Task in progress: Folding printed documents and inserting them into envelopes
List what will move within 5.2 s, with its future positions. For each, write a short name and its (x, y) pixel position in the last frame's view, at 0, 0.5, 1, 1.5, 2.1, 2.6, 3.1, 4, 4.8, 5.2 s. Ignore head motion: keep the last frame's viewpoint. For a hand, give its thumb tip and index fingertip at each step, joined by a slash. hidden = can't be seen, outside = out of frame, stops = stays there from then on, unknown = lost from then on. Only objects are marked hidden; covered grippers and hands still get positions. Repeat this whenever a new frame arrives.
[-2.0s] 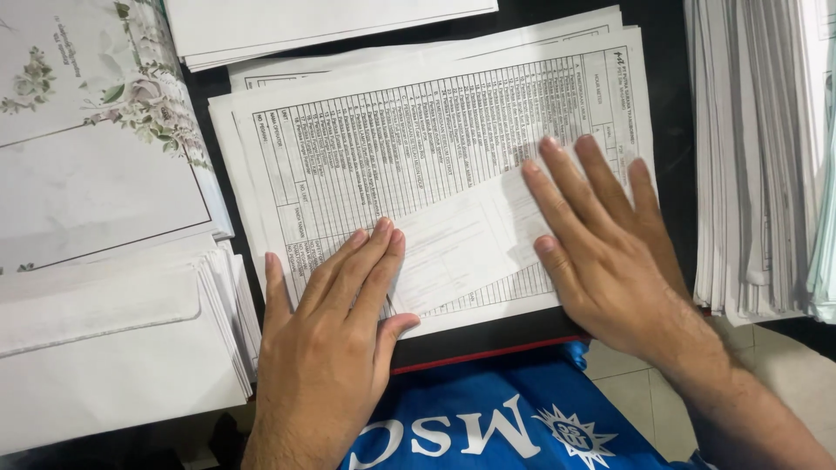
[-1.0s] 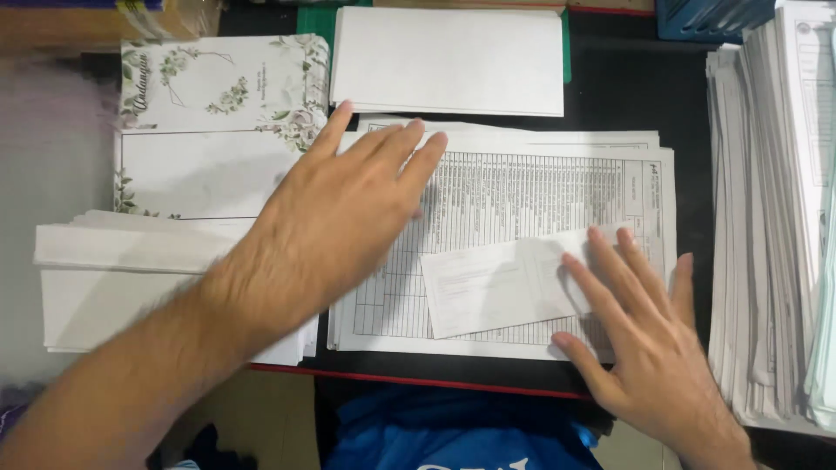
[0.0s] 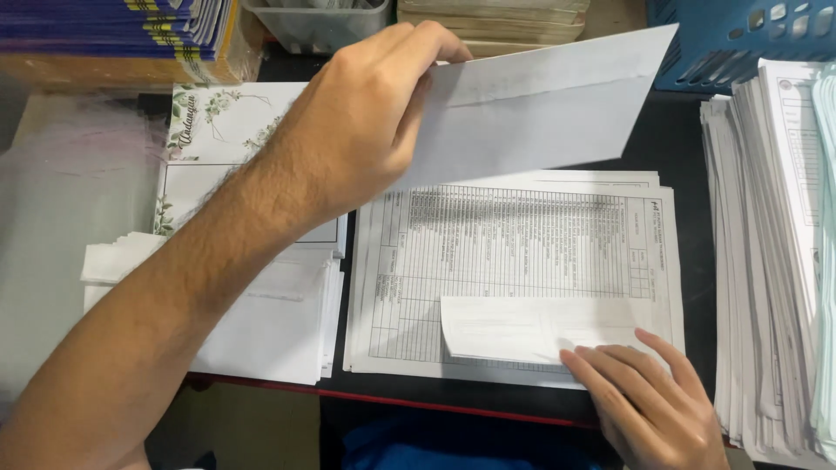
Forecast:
folded white paper: (549, 330) (638, 358) (650, 305) (635, 319) (653, 297) (638, 424) (622, 428) (643, 318) (586, 325) (579, 305)
white envelope with peel strip: (516, 115) (470, 268) (482, 291) (493, 316) (508, 334) (511, 331) (508, 331) (501, 342) (495, 351) (509, 333)
left hand: (420, 74)/(455, 63) (463, 283)/(489, 214) (477, 272)/(503, 245) (489, 312)/(509, 277) (465, 279)/(506, 282) (523, 296)/(548, 299) (573, 296)/(584, 291) (535, 347)/(579, 349) (537, 354)/(555, 369) (564, 354)/(571, 358)
right hand: (587, 381)/(568, 355) (726, 391)/(716, 361) (724, 335)/(701, 306) (669, 341)/(657, 301) (708, 327)/(678, 287) (599, 342)/(580, 329) (587, 341)/(570, 340) (677, 330)/(674, 307) (602, 308)/(599, 265) (585, 303)/(596, 257)

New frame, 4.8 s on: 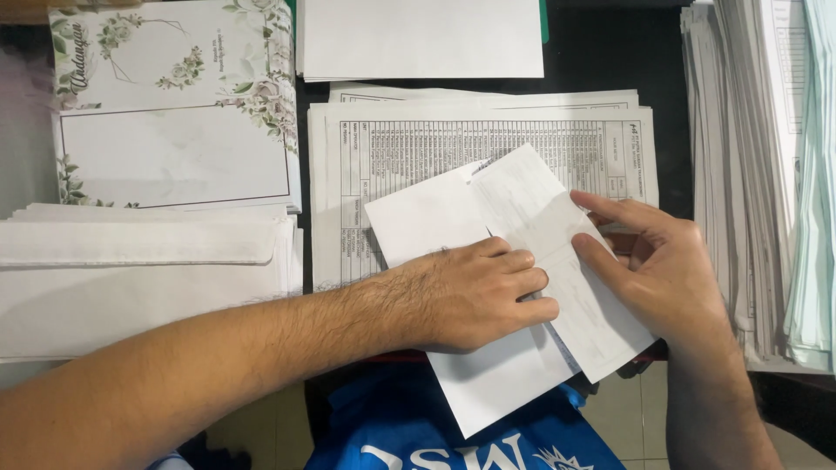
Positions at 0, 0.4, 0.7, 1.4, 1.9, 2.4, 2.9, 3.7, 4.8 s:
folded white paper: (562, 261) (555, 241) (561, 236) (552, 232) hidden hidden hidden hidden hidden
white envelope with peel strip: (470, 298) (496, 276) (497, 274) (494, 269) (505, 259) (515, 263) (508, 242) (512, 265) hidden
stack of white envelopes: (144, 281) (144, 281) (144, 281) (144, 281) (144, 281) (144, 281) (144, 281) (144, 281) (191, 267)
left hand: (513, 296)/(532, 309) (541, 294)/(548, 297) (549, 290)/(546, 296) (548, 288)/(547, 291) (557, 292)/(549, 297) (574, 307)/(572, 316) (554, 287)/(572, 284) (499, 336)/(570, 237) (213, 387)/(110, 257)
right hand: (578, 242)/(573, 197) (561, 239)/(571, 188) (571, 234)/(585, 195) (576, 251)/(582, 222) (562, 268)/(548, 243) (550, 289)/(531, 257) (607, 252)/(623, 190) (598, 292)/(593, 267) unknown

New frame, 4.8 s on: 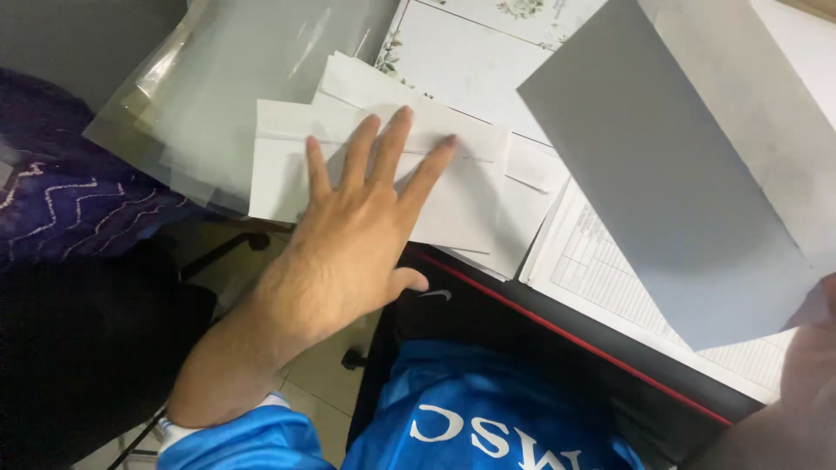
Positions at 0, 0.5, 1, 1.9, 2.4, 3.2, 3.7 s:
white envelope with peel strip: hidden (630, 172) (623, 193) (623, 193) (623, 193) (641, 219) (769, 173)
stack of white envelopes: (405, 176) (418, 177) (399, 175) (428, 177) (419, 168) stops
left hand: (422, 286)/(440, 133) (348, 252)/(336, 65) (290, 214)/(286, 68) (355, 227)/(390, 61) (466, 215)/(461, 116) (452, 212)/(460, 124) (465, 201)/(452, 107)

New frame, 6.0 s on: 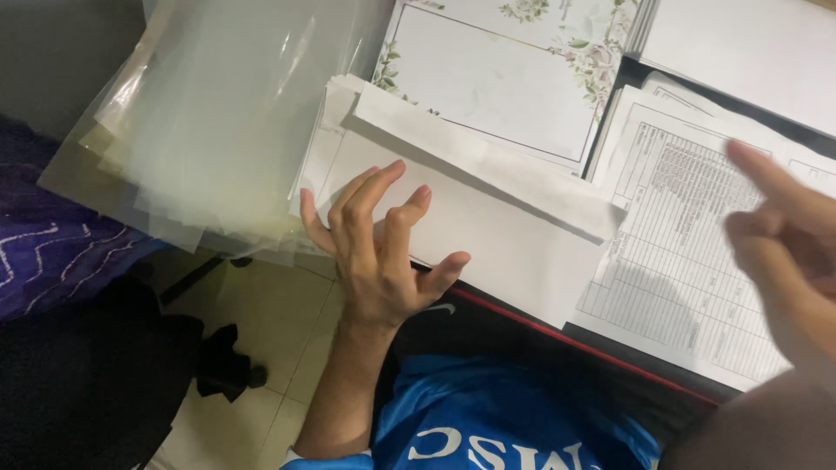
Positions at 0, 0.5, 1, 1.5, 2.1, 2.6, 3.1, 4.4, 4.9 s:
white envelope with peel strip: (464, 209) (447, 208) (438, 206) (441, 200) (441, 197) stops
printed checklist sheet: (712, 255) (712, 255) (712, 255) (712, 255) (712, 255) (712, 255) (712, 255) outside outside
left hand: (464, 259)/(423, 200) (377, 193)/(322, 140) (443, 222)/(423, 152) (437, 223)/(436, 161) (440, 221)/(435, 160) (449, 219)/(446, 157) (675, 350)/(716, 314) (675, 381)/(715, 278) (671, 381)/(724, 293)
right hand: (714, 220)/(705, 146) (483, 306)/(481, 200) (466, 298)/(458, 209) (439, 299)/(448, 211) (452, 311)/(469, 235) (538, 335)/(548, 280) (779, 354)/(833, 318) (766, 388)/outside (751, 395)/outside

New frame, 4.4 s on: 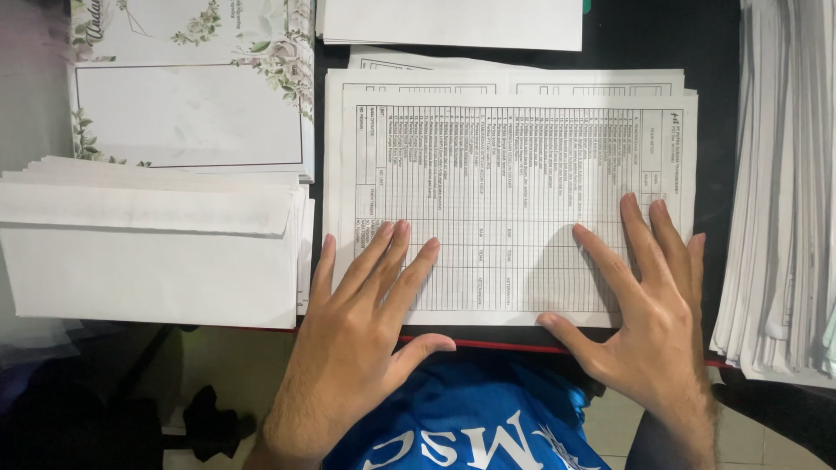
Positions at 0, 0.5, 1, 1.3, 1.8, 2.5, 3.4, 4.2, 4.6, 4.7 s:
printed checklist sheet: (516, 211) (517, 205) (520, 208) (523, 205) (510, 208) (519, 200) (528, 182) (501, 220) (519, 241) (554, 240)
left hand: (455, 344)/(432, 242) (457, 344)/(445, 253) (448, 323)/(457, 271) (433, 308)/(449, 276) (443, 297)/(453, 292) (425, 302)/(446, 297) (410, 267)/(424, 259) (383, 290)/(390, 314) (384, 301)/(157, 220) (385, 290)/(270, 215)
right hand: (541, 320)/(579, 228) (523, 333)/(568, 222) (563, 322)/(586, 238) (567, 335)/(600, 245) (627, 302)/(621, 260) (651, 312)/(779, 222) (693, 303)/(812, 227) (688, 281)/(691, 273) (830, 260)/(817, 269) (810, 236)/outside

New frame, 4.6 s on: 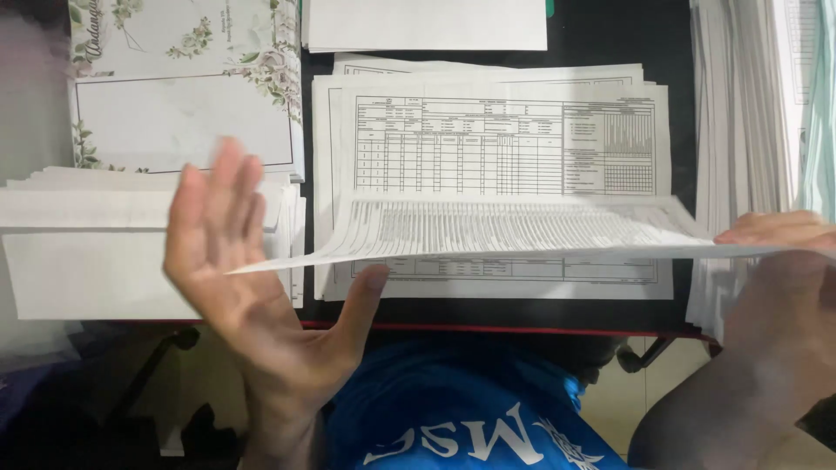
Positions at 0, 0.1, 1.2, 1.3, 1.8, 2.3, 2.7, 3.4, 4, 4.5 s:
printed checklist sheet: (509, 235) (539, 229) (503, 222) (501, 221) (465, 211) (507, 278) (510, 294) (498, 306) (503, 306) (506, 310)
left hand: (381, 263)/(196, 183) (382, 257)/(284, 188) (379, 282)/(363, 209) (386, 286)/(363, 203) (433, 274)/(358, 176) (457, 322)/(465, 250) (464, 321)/(458, 249) (470, 280)/(473, 238) (470, 276)/(481, 236) (477, 282)/(488, 237)
right hand: (779, 230)/(769, 239) (761, 210)/(803, 198) (641, 259)/(664, 198) (626, 310)/(658, 194) (551, 404)/(490, 248) (584, 247)/(608, 139) (544, 236)/(546, 211) (523, 238)/(527, 221) (526, 228)/(524, 220) (522, 234)/(520, 223)

